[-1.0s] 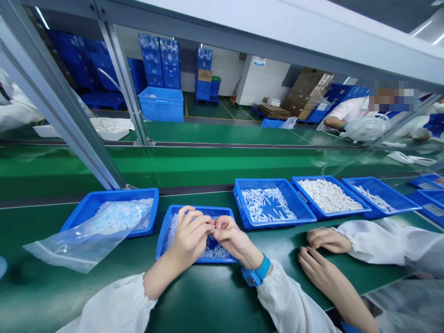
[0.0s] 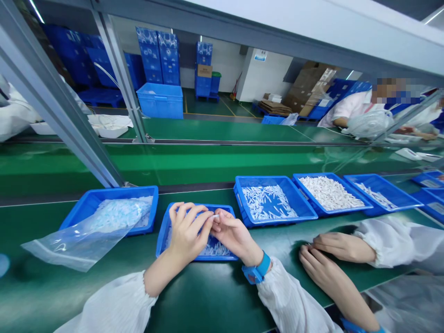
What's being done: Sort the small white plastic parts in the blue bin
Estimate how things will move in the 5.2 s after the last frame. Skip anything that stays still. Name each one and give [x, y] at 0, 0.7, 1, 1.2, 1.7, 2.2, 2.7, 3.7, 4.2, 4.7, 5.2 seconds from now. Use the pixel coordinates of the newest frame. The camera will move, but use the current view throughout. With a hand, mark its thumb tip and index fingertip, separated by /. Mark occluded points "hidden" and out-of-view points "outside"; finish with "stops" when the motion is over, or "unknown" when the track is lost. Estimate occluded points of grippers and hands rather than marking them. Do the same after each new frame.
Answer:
left hand: [210, 217]/[212, 216] [210, 217]/[213, 216] [210, 217]/[214, 213] [208, 217]/[211, 220] [210, 219]/[212, 225] [210, 222]/[211, 232] [212, 225]/[212, 233] [209, 217]/[209, 226] [212, 222]/[211, 232] [213, 221]/[212, 231] [210, 217]/[210, 226]
right hand: [219, 215]/[221, 220] [216, 211]/[217, 211] [215, 211]/[216, 215] [216, 211]/[215, 216] [216, 210]/[216, 225] [214, 210]/[216, 228] [212, 214]/[220, 230] [216, 211]/[214, 224] [213, 213]/[216, 228] [213, 214]/[217, 228] [213, 213]/[213, 219]

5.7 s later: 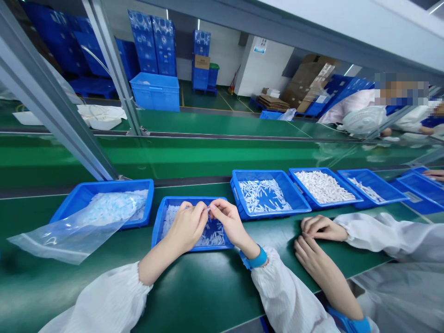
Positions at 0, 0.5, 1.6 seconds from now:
left hand: [207, 210]/[207, 217] [207, 210]/[208, 212] [211, 228]/[214, 228]
right hand: [211, 205]/[210, 211] [253, 195]/[250, 194] [214, 212]/[209, 213]

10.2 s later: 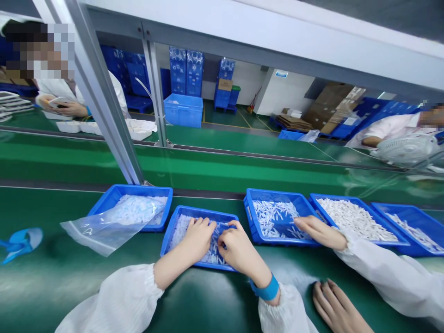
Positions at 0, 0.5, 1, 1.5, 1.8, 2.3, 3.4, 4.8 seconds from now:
left hand: [209, 231]/[214, 228] [210, 231]/[214, 231] [208, 232]/[213, 235] [207, 233]/[213, 235] [210, 231]/[213, 237] [210, 230]/[212, 235] [206, 220]/[207, 219] [207, 227]/[208, 232]
right hand: [223, 242]/[219, 247] [220, 239]/[216, 241] [221, 238]/[217, 241] [221, 238]/[215, 239] [220, 238]/[217, 239] [221, 239]/[219, 240] [213, 225]/[207, 220] [214, 224]/[211, 223]

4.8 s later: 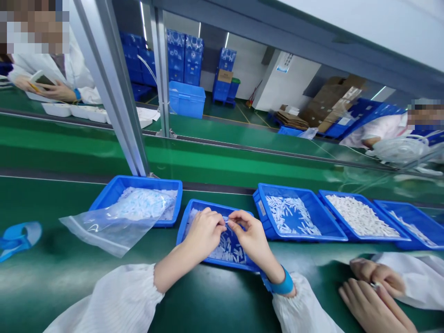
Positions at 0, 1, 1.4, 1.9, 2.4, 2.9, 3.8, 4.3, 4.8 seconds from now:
left hand: [222, 225]/[223, 230] [222, 224]/[224, 228] [220, 226]/[224, 231] [220, 226]/[224, 234] [223, 225]/[226, 230] [222, 225]/[226, 231] [219, 225]/[225, 231] [220, 225]/[225, 237] [226, 221]/[228, 221]
right hand: [230, 222]/[227, 220] [237, 232]/[234, 243] [235, 234]/[232, 245] [229, 228]/[236, 243] [228, 226]/[240, 238] [234, 228]/[238, 243] [235, 236]/[228, 249] [232, 231]/[234, 247] [232, 222]/[239, 223]

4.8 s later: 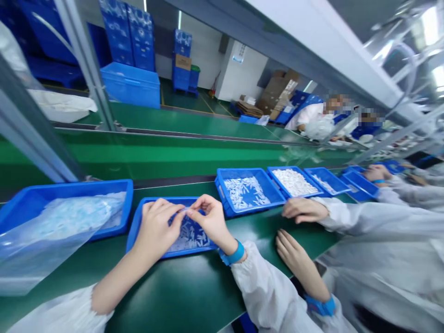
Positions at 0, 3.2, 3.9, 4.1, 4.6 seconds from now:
small white plastic part: [187, 209] [185, 218] [187, 210] stops
left hand: [183, 211]/[186, 210] [179, 220]/[184, 223] [185, 217]/[186, 224] [184, 217]/[186, 222] [180, 215]/[183, 221]
right hand: [187, 210]/[195, 209] [187, 212]/[195, 235] [187, 208]/[197, 222] stops

